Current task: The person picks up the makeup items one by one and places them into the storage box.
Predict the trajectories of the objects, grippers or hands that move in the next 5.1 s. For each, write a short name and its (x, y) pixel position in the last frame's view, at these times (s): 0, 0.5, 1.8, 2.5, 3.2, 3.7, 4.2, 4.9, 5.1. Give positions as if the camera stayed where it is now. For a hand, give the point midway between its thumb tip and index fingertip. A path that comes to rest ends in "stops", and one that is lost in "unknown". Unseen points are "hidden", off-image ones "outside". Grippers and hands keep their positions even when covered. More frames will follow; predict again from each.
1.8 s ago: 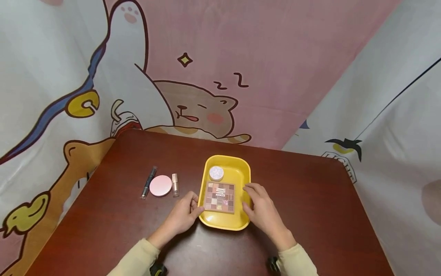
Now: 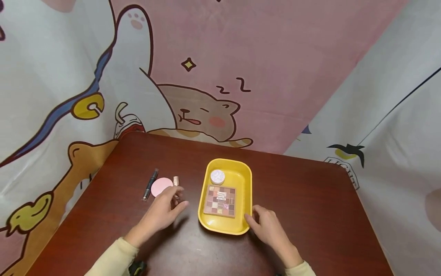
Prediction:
left hand: (190, 199) (181, 191) (171, 188) (179, 188) (182, 188) (183, 189) (184, 190) (183, 186) (184, 184)

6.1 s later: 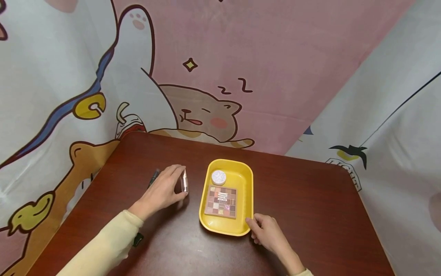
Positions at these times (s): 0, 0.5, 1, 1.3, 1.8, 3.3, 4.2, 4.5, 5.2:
rose-gold lipstick tube: (185, 181) (190, 180) (197, 180) (201, 181) (207, 182) (225, 184) (238, 186) (241, 187) (245, 187)
left hand: (190, 180) (195, 180) (202, 181) (206, 181) (214, 182) (232, 185) (245, 187) (248, 189) (251, 188)

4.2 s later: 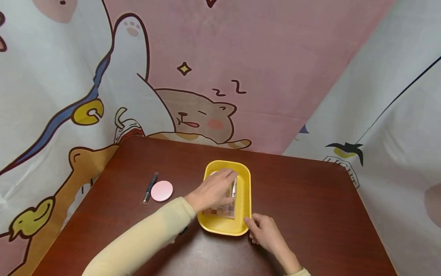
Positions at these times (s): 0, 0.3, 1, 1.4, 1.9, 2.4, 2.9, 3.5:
rose-gold lipstick tube: (234, 186) (238, 187) (242, 187) (242, 187) (243, 188) (243, 189) hidden hidden

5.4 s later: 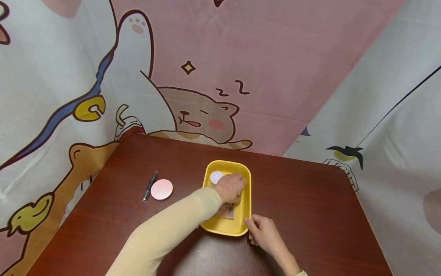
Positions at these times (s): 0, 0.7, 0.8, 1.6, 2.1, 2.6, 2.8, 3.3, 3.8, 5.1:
left hand: (245, 193) (244, 188) (244, 187) (235, 181) (230, 180) (222, 178) (219, 178) (209, 178) (201, 178) (176, 184)

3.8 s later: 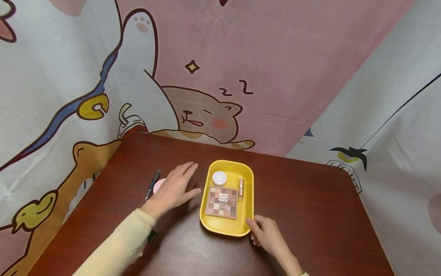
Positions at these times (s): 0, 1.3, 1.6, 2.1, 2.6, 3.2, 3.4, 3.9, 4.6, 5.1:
round pink compact: (163, 187) (163, 187) (163, 187) (163, 187) (165, 187) (166, 187) (167, 186) (169, 185) (172, 184) (175, 183)
left hand: (203, 178) (179, 184) (177, 186) (175, 187) (173, 189) (174, 188) (174, 188) (176, 187) (179, 187) (182, 185)

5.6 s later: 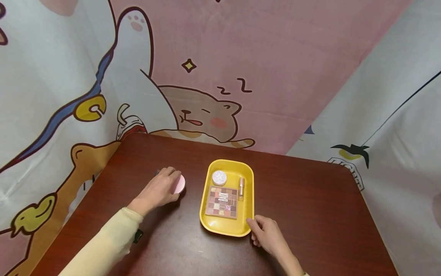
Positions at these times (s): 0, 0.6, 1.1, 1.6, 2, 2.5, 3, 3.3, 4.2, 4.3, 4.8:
round pink compact: (176, 184) (180, 181) (186, 181) (192, 181) (195, 183) (201, 186) (205, 187) (209, 188) (213, 194) (213, 195) (215, 198)
left hand: (184, 184) (189, 181) (195, 181) (201, 182) (204, 183) (210, 186) (215, 189) (217, 190) (222, 195) stops

